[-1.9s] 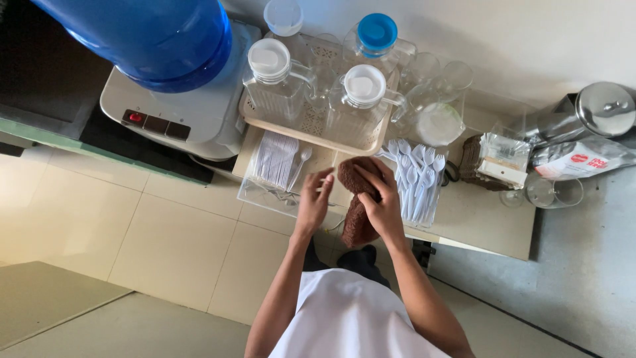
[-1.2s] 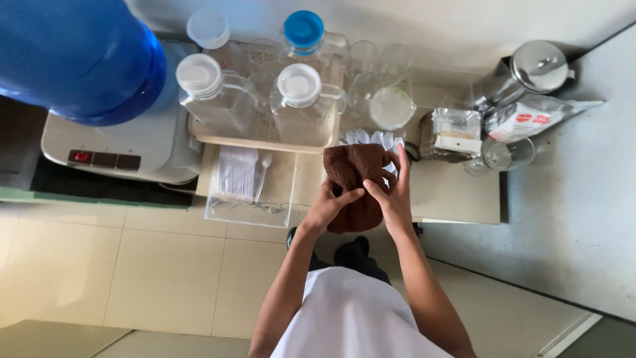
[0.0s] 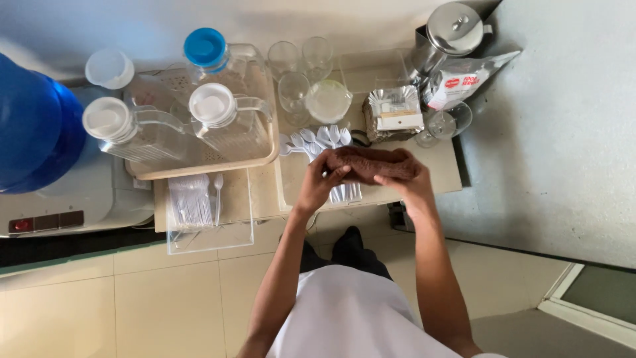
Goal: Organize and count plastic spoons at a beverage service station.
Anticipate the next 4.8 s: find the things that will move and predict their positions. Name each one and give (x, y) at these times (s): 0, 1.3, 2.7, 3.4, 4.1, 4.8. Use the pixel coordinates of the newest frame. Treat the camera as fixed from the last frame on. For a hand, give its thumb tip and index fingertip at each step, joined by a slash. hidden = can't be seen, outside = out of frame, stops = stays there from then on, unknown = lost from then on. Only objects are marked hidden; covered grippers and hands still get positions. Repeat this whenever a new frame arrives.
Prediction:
brown towel: (370, 165) (393, 155) (393, 158) (356, 155) (340, 175) (357, 173)
left hand: (347, 169)/(341, 164) (373, 157)/(373, 150) (380, 172)/(383, 150) (364, 183)/(343, 153) (336, 176)/(330, 159) (308, 164)/(296, 164)
right hand: (377, 181)/(386, 157) (406, 147)/(415, 144) (392, 181)/(413, 140) (361, 182)/(362, 144) (349, 173)/(344, 167) (356, 177)/(366, 154)

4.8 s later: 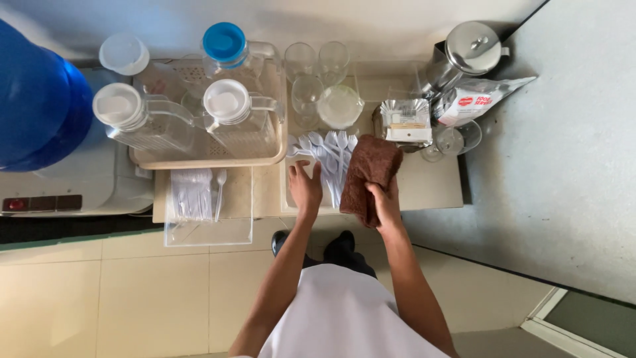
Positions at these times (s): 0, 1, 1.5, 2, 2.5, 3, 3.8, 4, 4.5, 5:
brown towel: (369, 179) (364, 176) (353, 169) (352, 166) (352, 172) (358, 174) (359, 176) (360, 178) (353, 185) (347, 196)
white plastic spoon: hidden hidden (328, 142) (324, 148) (327, 145) (329, 145) (330, 148) (329, 147) (308, 139) (298, 138)
left hand: (319, 164)/(307, 163) (311, 169)/(308, 173) (326, 171)/(324, 168) (322, 176)/(323, 174) (324, 176)/(325, 172) (326, 175)/(327, 171) (328, 180)/(328, 177) (325, 178)/(326, 173) (310, 166)/(306, 147) (343, 163)/(333, 158)
right hand: (368, 184)/(380, 161) (369, 175)/(363, 159) (348, 167)/(356, 145) (349, 162)/(376, 132) (351, 170)/(336, 155) (347, 173)/(354, 151) (367, 174)/(353, 149) (368, 175)/(356, 154) (367, 193)/(335, 194) (352, 192)/(330, 199)

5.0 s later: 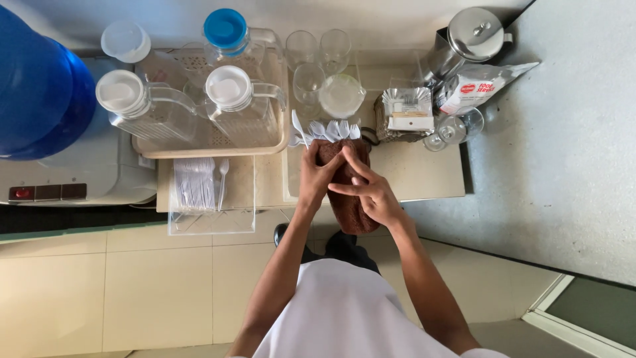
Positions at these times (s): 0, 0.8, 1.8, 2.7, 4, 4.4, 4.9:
brown towel: (349, 185) (360, 163) (355, 170) (357, 161) (351, 152) (345, 149) (306, 161)
white plastic spoon: (299, 128) hidden hidden hidden hidden (319, 142) (273, 171)
left hand: (344, 153)/(335, 148) (330, 167)/(336, 159) (327, 164)/(330, 154) (326, 172)/(331, 151) (314, 159)/(321, 165) (322, 162)/(329, 163) (271, 182)/(274, 178)
right hand: (354, 181)/(332, 188) (349, 165)/(358, 142) (340, 179)/(344, 160) (344, 165)/(347, 150) (348, 167)/(337, 164) (333, 154)/(326, 148) (296, 168)/(294, 166)

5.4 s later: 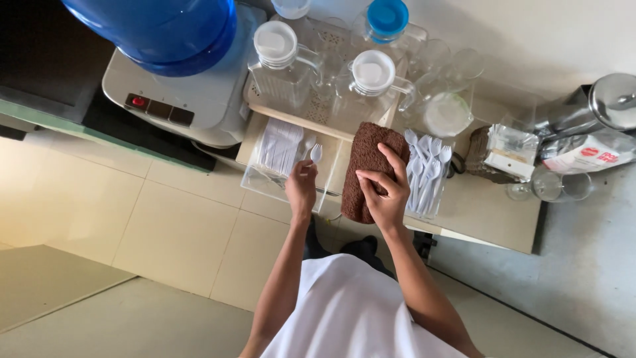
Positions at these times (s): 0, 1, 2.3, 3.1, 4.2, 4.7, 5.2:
brown towel: (373, 171) (473, 204) (464, 192) (449, 194) (459, 183) (456, 187) (443, 189)
white plastic spoon: hidden hidden (433, 175) (419, 171) (423, 163) (425, 154) (420, 153)
left hand: (314, 167)/(311, 162) (391, 189)/(392, 185) (409, 190)/(415, 185) (401, 181)/(407, 177) (414, 177)/(413, 182) (411, 172)/(408, 173) (408, 172)/(404, 180)
right hand: (361, 175)/(360, 172) (461, 202)/(467, 200) (459, 188)/(461, 182) (443, 189)/(444, 185) (451, 181)/(453, 177) (445, 185)/(445, 180) (434, 186)/(435, 182)

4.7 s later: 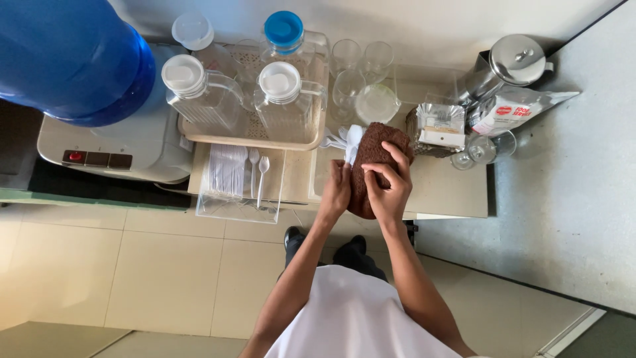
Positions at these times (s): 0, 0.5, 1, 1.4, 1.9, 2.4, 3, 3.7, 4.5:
brown towel: (378, 169) (366, 174) (298, 181) (230, 196) (192, 204) (201, 208) (216, 203) (295, 193) (430, 200)
white plastic spoon: (352, 144) (345, 144) (279, 152) (233, 169) (206, 186) (205, 191) (234, 189) (242, 194) (242, 194)
left hand: (345, 164)/(345, 165) (340, 164)/(340, 174) (276, 181)/(279, 173) (224, 200)/(233, 200) (193, 222)/(192, 216) (187, 227)/(175, 214) (215, 214)/(201, 204) (275, 191)/(273, 182) (377, 187)/(370, 179)
right hand: (368, 169)/(366, 165) (358, 173)/(357, 169) (291, 186)/(285, 181) (225, 202)/(218, 200) (188, 211)/(182, 210) (199, 214)/(193, 213) (214, 208)/(208, 206) (288, 199)/(285, 195) (420, 200)/(422, 196)

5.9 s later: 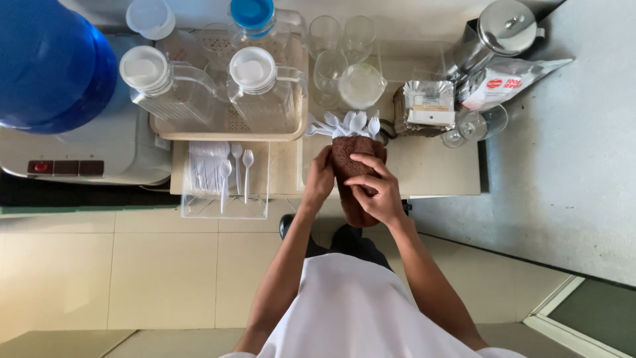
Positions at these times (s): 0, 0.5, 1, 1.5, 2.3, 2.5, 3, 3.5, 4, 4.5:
brown towel: (359, 179) (385, 156) (366, 172) (363, 175) (363, 172) (361, 172) (336, 158) (254, 181) (259, 182) (328, 177)
white plastic spoon: hidden (343, 133) (340, 148) (342, 133) (316, 140) (310, 141) (293, 146) (219, 177) (221, 178) (229, 186)
left hand: (331, 161)/(340, 148) (334, 155)/(333, 163) (340, 157)/(338, 182) (336, 157)/(336, 156) (336, 164)/(341, 149) (332, 165)/(338, 145) (295, 165)/(292, 157) (223, 191)/(219, 188) (220, 190)/(205, 183) (278, 181)/(276, 174)
right hand: (353, 185)/(348, 182) (378, 158)/(379, 155) (358, 176)/(357, 175) (357, 180)/(354, 177) (358, 173)/(355, 170) (356, 173)/(353, 170) (331, 160)/(329, 158) (252, 188)/(247, 188) (257, 186)/(252, 185) (324, 180)/(323, 179)

